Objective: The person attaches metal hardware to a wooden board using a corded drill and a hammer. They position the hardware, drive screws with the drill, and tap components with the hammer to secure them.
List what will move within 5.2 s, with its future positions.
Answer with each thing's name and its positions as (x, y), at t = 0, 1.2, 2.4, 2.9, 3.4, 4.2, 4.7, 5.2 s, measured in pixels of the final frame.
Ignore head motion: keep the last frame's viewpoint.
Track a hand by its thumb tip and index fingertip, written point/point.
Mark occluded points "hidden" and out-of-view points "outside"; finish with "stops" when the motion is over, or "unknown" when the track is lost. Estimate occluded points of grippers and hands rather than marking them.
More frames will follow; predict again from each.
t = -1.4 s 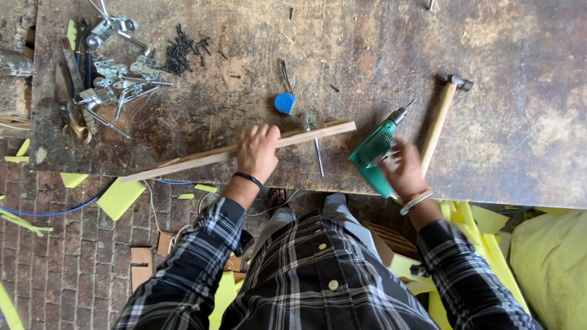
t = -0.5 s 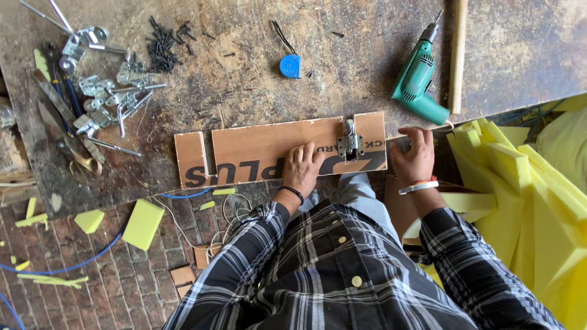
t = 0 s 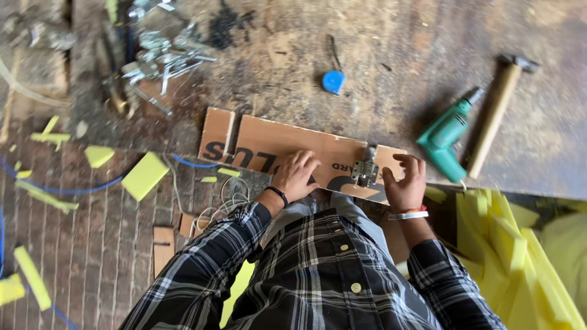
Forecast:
slotted plywood board: (303, 156) (307, 103) (304, 163) (301, 156) (301, 156) (306, 104) (314, 102) (316, 102)
metal hinge with rod: (366, 169) (375, 124) (373, 173) (368, 163) (368, 163) (381, 120) stops
left hand: (317, 186)/(317, 161) (330, 100)/(333, 72) (326, 184)/(332, 182) (327, 179)/(328, 180) (318, 172)/(330, 159) (328, 108)/(337, 83) (335, 111)/(343, 75) (337, 109)/(345, 71)
right hand: (388, 170)/(397, 159) (362, 179)/(356, 189) (373, 202)/(372, 198) (558, 295)/(580, 304) outside (407, 131)/(373, 139) (371, 175)/(365, 182) (389, 155)/(379, 156)

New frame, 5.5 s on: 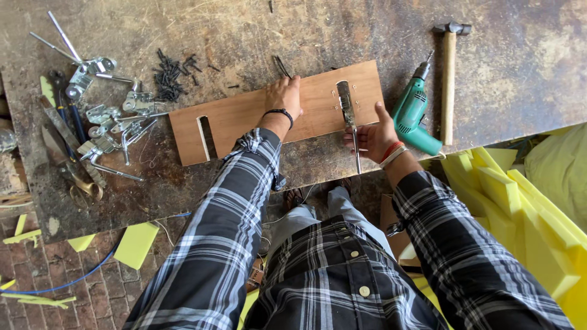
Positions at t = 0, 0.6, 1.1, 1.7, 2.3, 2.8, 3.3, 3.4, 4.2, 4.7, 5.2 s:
slotted plywood board: (277, 113) (276, 112) (275, 132) (289, 178) (270, 164) (270, 181) stops
metal hinge with rod: (95, 149) (95, 149) (95, 149) (95, 149) (95, 149) (95, 149) (98, 154) (105, 168) (193, 192) (220, 206) (217, 204)
metal hinge with rod: (347, 108) (346, 109) (356, 123) (356, 165) (338, 169) stops
left hand: (301, 111)/(296, 77) (294, 107)/(292, 76) (299, 120)/(305, 105) (319, 185)/(327, 176) (261, 189)/(253, 183) (150, 178)/(139, 176) (129, 155)/(131, 155) (142, 178)/(144, 174) (195, 194)/(204, 176) (211, 213)/(224, 189) (217, 194)/(223, 195)
right hand: (381, 102)/(347, 132) (373, 105)/(343, 142) (361, 114)/(347, 123) (359, 188)/(357, 199) (291, 156)/(290, 163) (220, 163)/(220, 166) (189, 182)/(195, 178) (167, 187)/(171, 180) (238, 212)/(233, 222) (246, 204)/(257, 198) (274, 208)/(278, 208)

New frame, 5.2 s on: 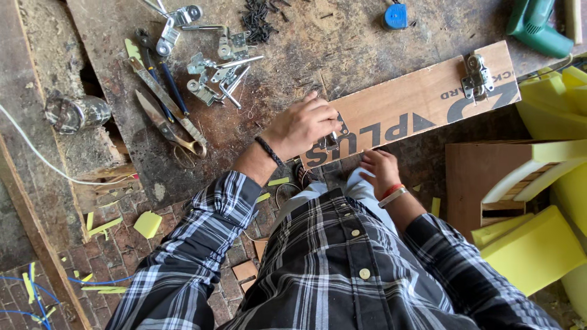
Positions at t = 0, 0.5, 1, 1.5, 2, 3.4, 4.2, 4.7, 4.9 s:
blue tape measure: (395, 16) (395, 16) (395, 16) (395, 16) (395, 16) (361, 213) (354, 196) stops
left hand: (328, 127)/(335, 126) (334, 134)/(342, 136) (326, 145)/(336, 127) (331, 147)/(328, 114) (330, 146)/(327, 113) (337, 163)/(336, 162) (320, 150)/(316, 113) stops
right hand: (367, 150)/(369, 150) (365, 151)/(364, 151) (364, 152)/(364, 153) (365, 151)/(363, 152) (387, 129)/(387, 133) (350, 194)/(348, 196) (350, 176)/(345, 182) stops

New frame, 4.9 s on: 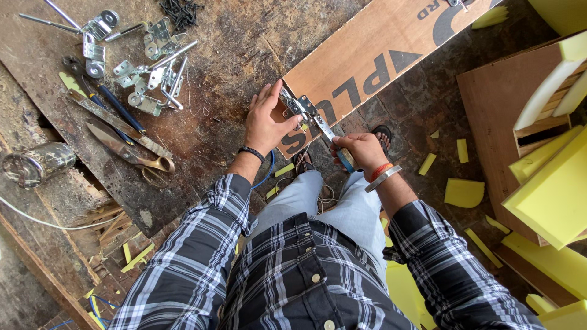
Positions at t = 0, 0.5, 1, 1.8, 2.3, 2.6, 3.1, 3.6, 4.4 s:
blue tape measure: (346, 159) (347, 160) (349, 163) (348, 161) (348, 161) (347, 161) (343, 173) (328, 178) (328, 176)
right hand: (336, 140)/(334, 146) (338, 139)/(335, 145) (340, 142)/(337, 148) (339, 142)/(335, 148) (338, 142)/(336, 148) (338, 142)/(335, 148) (333, 153)/(330, 160) (320, 156)/(317, 164) (320, 155)/(316, 162)

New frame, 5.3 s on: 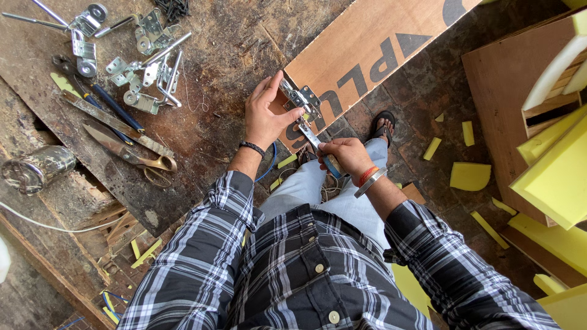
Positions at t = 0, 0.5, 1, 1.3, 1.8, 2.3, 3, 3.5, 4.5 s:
metal hinge with rod: (300, 97) (300, 97) (299, 99) (300, 99) (299, 100) (299, 99) (293, 84) stops
blue tape measure: (332, 166) (331, 165) (347, 161) (351, 154) (350, 154) (350, 153) (345, 113) outside outside
left hand: (302, 112)/(281, 72) (302, 111)/(281, 71) (302, 112)/(281, 72) (301, 113)/(281, 73) (302, 113)/(281, 72) (302, 113)/(281, 72) (345, 89)/(360, 89) outside outside
right hand: (322, 145)/(320, 153) (322, 145)/(319, 152) (338, 139)/(334, 145) (342, 132)/(339, 141) (341, 132)/(338, 138) (342, 131)/(338, 138) (348, 66)/(341, 59) outside outside

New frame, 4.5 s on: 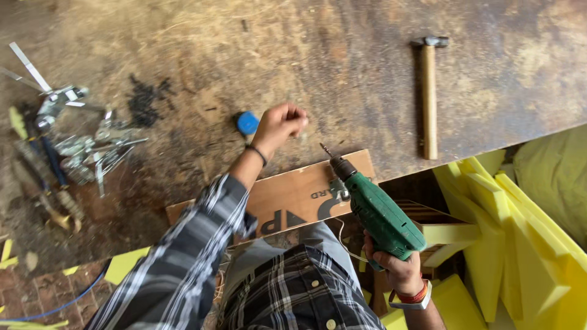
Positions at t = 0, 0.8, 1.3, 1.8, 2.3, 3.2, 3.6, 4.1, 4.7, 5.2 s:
green corded drill: (381, 215) (181, 317) (209, 309) (223, 308) (216, 310) (224, 285) (228, 282) (227, 280) (210, 282) (213, 284)
metal hinge with rod: (208, 219) (208, 219) (208, 219) (208, 219) (208, 219) (231, 207) (234, 209) stops
small black screw: (304, 119) (163, 229) (171, 229) (188, 233) (216, 228) (210, 239) (214, 239) (212, 240) (204, 244) (205, 244)
left hand: (303, 121)/(301, 119) (165, 218)/(165, 218) (174, 219)/(173, 219) (188, 224)/(191, 222) (203, 228)/(213, 231) (227, 224)/(230, 224) stops
right hand: (376, 258)/(371, 229) outside/(237, 298) outside/(256, 294) (270, 329)/(268, 299) (263, 329)/(265, 308) (270, 298)/(286, 286) (273, 297)/(290, 287) (273, 294)/(289, 284) (257, 292)/(276, 284) (260, 302)/(274, 288)

